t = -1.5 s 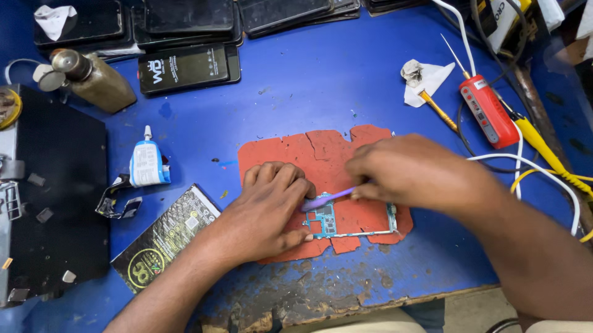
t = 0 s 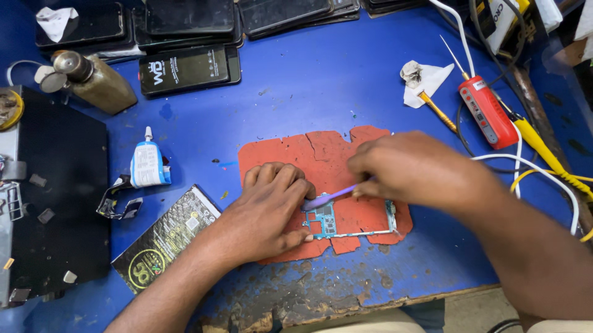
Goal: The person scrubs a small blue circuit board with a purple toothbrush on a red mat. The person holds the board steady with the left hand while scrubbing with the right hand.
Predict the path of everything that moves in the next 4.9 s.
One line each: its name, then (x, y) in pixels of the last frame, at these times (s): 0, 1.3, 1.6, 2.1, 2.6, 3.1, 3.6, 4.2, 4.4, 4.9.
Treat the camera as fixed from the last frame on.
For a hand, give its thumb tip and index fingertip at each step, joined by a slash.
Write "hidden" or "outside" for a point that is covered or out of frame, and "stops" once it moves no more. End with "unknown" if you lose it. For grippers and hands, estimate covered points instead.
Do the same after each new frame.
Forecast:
right hand: (352, 202)/(361, 185) (358, 205)/(371, 185) (350, 203)/(361, 186) (357, 204)/(366, 184) (347, 207)/(353, 190) (360, 205)/(369, 183) (353, 199)/(359, 184) (363, 200)/(374, 181) (352, 204)/(354, 188) (363, 198)/(376, 179)

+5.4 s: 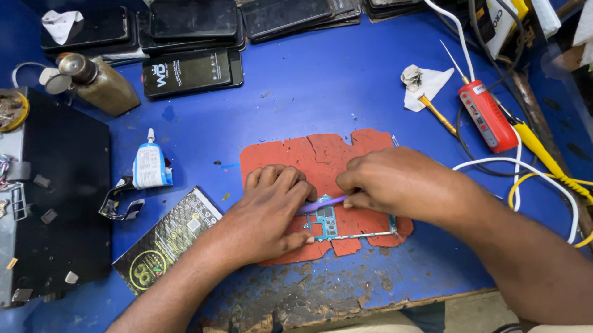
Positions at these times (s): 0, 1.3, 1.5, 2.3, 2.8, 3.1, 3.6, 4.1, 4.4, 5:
purple toothbrush: (331, 202) (338, 198) (344, 197) (347, 194) (332, 202) (331, 203) (348, 197) (338, 198) (348, 195) (330, 199)
right hand: (356, 205)/(362, 193) (357, 203)/(367, 187) (361, 207)/(370, 190) (361, 202)/(372, 185) (362, 205)/(369, 189) (353, 209)/(363, 194) (365, 207)/(377, 189) (354, 206)/(369, 189) (358, 208)/(370, 189) (358, 198)/(360, 186)

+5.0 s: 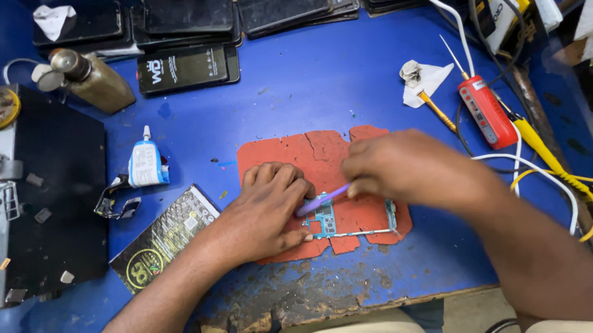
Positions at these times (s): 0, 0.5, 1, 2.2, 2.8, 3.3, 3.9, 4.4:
purple toothbrush: (329, 197) (342, 181) (328, 224) (340, 183) (331, 214) (341, 181) (336, 189) (316, 200)
right hand: (357, 196)/(359, 184) (358, 170)/(356, 155) (338, 204)/(340, 189) (345, 174)/(346, 163) (347, 191)/(345, 180) (346, 174)/(347, 162) (344, 182)/(345, 170) (338, 180)/(342, 167)

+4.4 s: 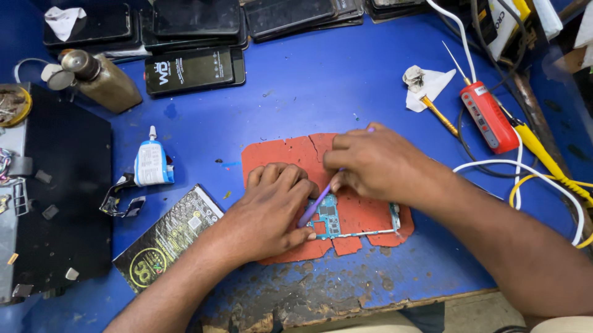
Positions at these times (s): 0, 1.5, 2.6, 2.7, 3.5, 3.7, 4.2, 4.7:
purple toothbrush: (321, 198) (333, 182) (323, 194) (321, 197) (333, 184) (323, 194) (340, 181) (337, 195)
right hand: (343, 178)/(347, 166) (340, 179)/(347, 162) (343, 179)/(348, 161) (343, 180)/(348, 162) (344, 181)/(349, 162) (340, 180)/(347, 162) (353, 173)/(356, 156) (351, 177)/(353, 169)

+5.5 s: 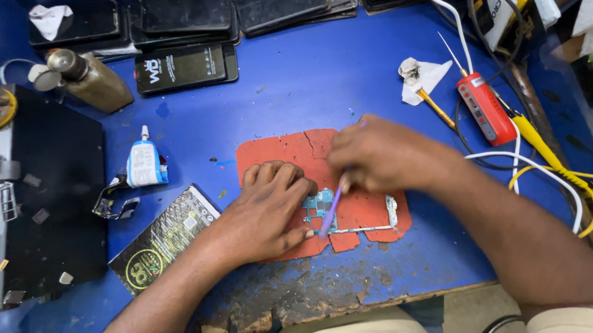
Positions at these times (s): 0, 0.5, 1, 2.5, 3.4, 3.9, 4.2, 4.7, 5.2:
purple toothbrush: (333, 208) (345, 182) (332, 204) (327, 186) (331, 181) (321, 194) (324, 193) (326, 194) (338, 182)
right hand: (351, 188)/(351, 171) (351, 172)/(353, 158) (353, 180)/(350, 169) (345, 172)/(351, 154) (339, 178)/(345, 157) (347, 184)/(359, 158) (345, 184)/(358, 159) (341, 191)/(354, 164) (342, 184)/(356, 157)

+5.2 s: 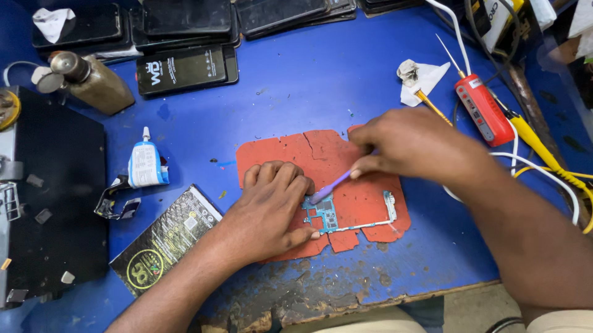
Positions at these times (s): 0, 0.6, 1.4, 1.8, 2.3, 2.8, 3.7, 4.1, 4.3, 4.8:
purple toothbrush: (338, 182) (334, 190) (340, 183) (334, 183) (318, 196) (338, 182) (325, 190) (322, 192) (343, 181) (324, 191)
right hand: (342, 184)/(356, 156) (347, 187)/(362, 163) (347, 184)/(365, 159) (341, 184)/(354, 158) (339, 190)/(355, 169) (352, 181)/(367, 157) (347, 185)/(361, 165) (338, 188)/(357, 167) (353, 182)/(375, 161) (343, 186)/(360, 163)

